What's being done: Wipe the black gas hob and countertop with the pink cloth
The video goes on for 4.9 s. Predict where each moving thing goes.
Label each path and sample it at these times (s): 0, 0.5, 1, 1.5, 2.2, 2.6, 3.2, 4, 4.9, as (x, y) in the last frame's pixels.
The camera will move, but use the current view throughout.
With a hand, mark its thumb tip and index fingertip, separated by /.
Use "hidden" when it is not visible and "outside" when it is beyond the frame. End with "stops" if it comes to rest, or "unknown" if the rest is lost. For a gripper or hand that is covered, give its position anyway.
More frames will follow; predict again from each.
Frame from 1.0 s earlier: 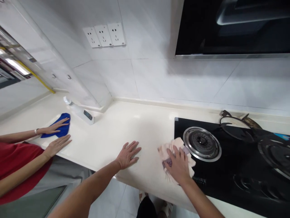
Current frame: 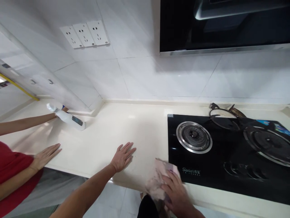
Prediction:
pink cloth: (162, 179) (182, 178) (163, 173) (177, 165) (165, 130) (162, 125) (153, 164) (159, 116) (167, 158)
right hand: (167, 199)/(161, 187) (179, 195)/(178, 185) (167, 183)/(164, 175) (168, 170)/(168, 155) (159, 130)/(160, 124) (152, 125)/(155, 118) (148, 178)/(147, 165) (154, 117)/(155, 112) (167, 167)/(162, 158)

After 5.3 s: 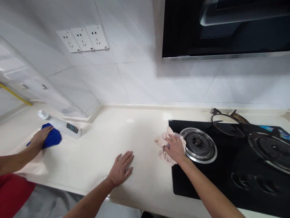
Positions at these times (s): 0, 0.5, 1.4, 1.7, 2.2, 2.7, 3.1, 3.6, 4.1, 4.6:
pink cloth: (170, 145) (169, 140) (171, 151) (174, 151) (196, 173) (201, 177) (161, 171) (152, 178) (163, 180) (125, 159)
left hand: (131, 167)/(134, 155) (132, 168)/(135, 155) (129, 166)/(135, 156) (128, 165)/(134, 156) (128, 164)/(134, 155) (128, 165)/(134, 155) (128, 165)/(134, 156) (129, 163)/(134, 155) (173, 193)/(168, 169) (129, 158)/(127, 148)
right hand: (166, 146)/(165, 139) (160, 142)/(162, 136) (170, 156)/(167, 148) (167, 156)/(167, 149) (196, 174)/(193, 166) (190, 173)/(194, 167) (154, 182)/(153, 171) (202, 176)/(201, 169) (205, 179)/(206, 169) (207, 180)/(206, 170)

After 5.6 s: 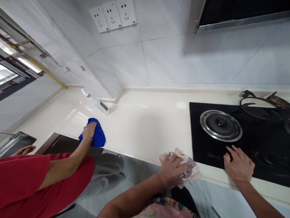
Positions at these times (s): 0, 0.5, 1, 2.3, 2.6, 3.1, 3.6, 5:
pink cloth: (181, 166) (130, 151) (190, 170) (191, 170) (202, 159) (201, 152) (201, 152) (270, 137)
left hand: (184, 181)/(188, 166) (132, 158)/(132, 147) (196, 188)/(201, 173) (202, 187)/(202, 172) (209, 167)/(209, 154) (169, 137)/(169, 130) (165, 137)/(163, 129) (163, 135)/(161, 128)
right hand: (227, 154)/(227, 147) (226, 153)/(226, 147) (226, 153)/(226, 146) (226, 152)/(225, 145) (226, 152)/(225, 145) (228, 153)/(224, 145) (227, 147)/(223, 142) (267, 134)/(258, 127)

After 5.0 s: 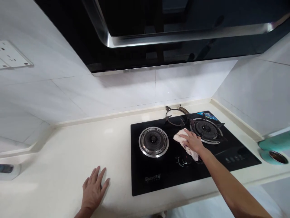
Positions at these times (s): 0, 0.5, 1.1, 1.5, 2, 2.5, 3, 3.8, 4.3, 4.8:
pink cloth: (188, 142) (190, 144) (189, 144) (175, 149) (166, 166) (195, 179) (210, 154) (185, 139) (173, 152) (179, 180)
right hand: (185, 141)/(180, 136) (185, 148)/(182, 146) (180, 141)/(180, 140) (163, 157)/(164, 156) (157, 172)/(159, 159) (196, 183)/(194, 175) (206, 146)/(207, 143) (177, 138)/(176, 134) (164, 159)/(162, 152) (170, 186)/(164, 175)

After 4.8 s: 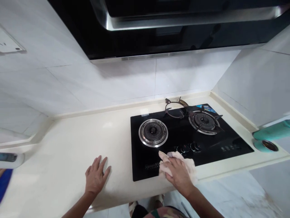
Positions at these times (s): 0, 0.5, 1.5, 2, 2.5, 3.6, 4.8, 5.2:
pink cloth: (177, 167) (200, 161) (187, 147) (188, 167) (229, 168) (219, 159) (184, 175) (163, 163)
right hand: (168, 172)/(162, 162) (205, 146)/(205, 145) (192, 143)/(191, 140) (196, 164)/(194, 158) (237, 160)/(230, 156) (210, 160)/(219, 155) (181, 182)/(177, 178) (152, 166)/(149, 156)

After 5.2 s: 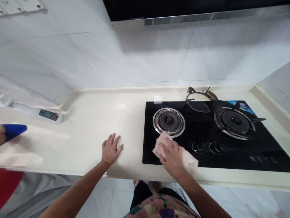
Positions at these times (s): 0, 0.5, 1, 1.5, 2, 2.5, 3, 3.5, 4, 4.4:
pink cloth: (174, 154) (162, 169) (193, 127) (180, 146) (134, 169) (199, 165) (222, 159) (205, 150) (205, 163) (174, 164)
right hand: (161, 154)/(160, 144) (152, 180)/(148, 174) (194, 124)/(198, 120) (172, 144)/(174, 138) (130, 185)/(127, 179) (199, 174)/(200, 168) (231, 154)/(234, 152) (200, 141)/(205, 136) (202, 161)/(211, 155) (177, 168)/(175, 157)

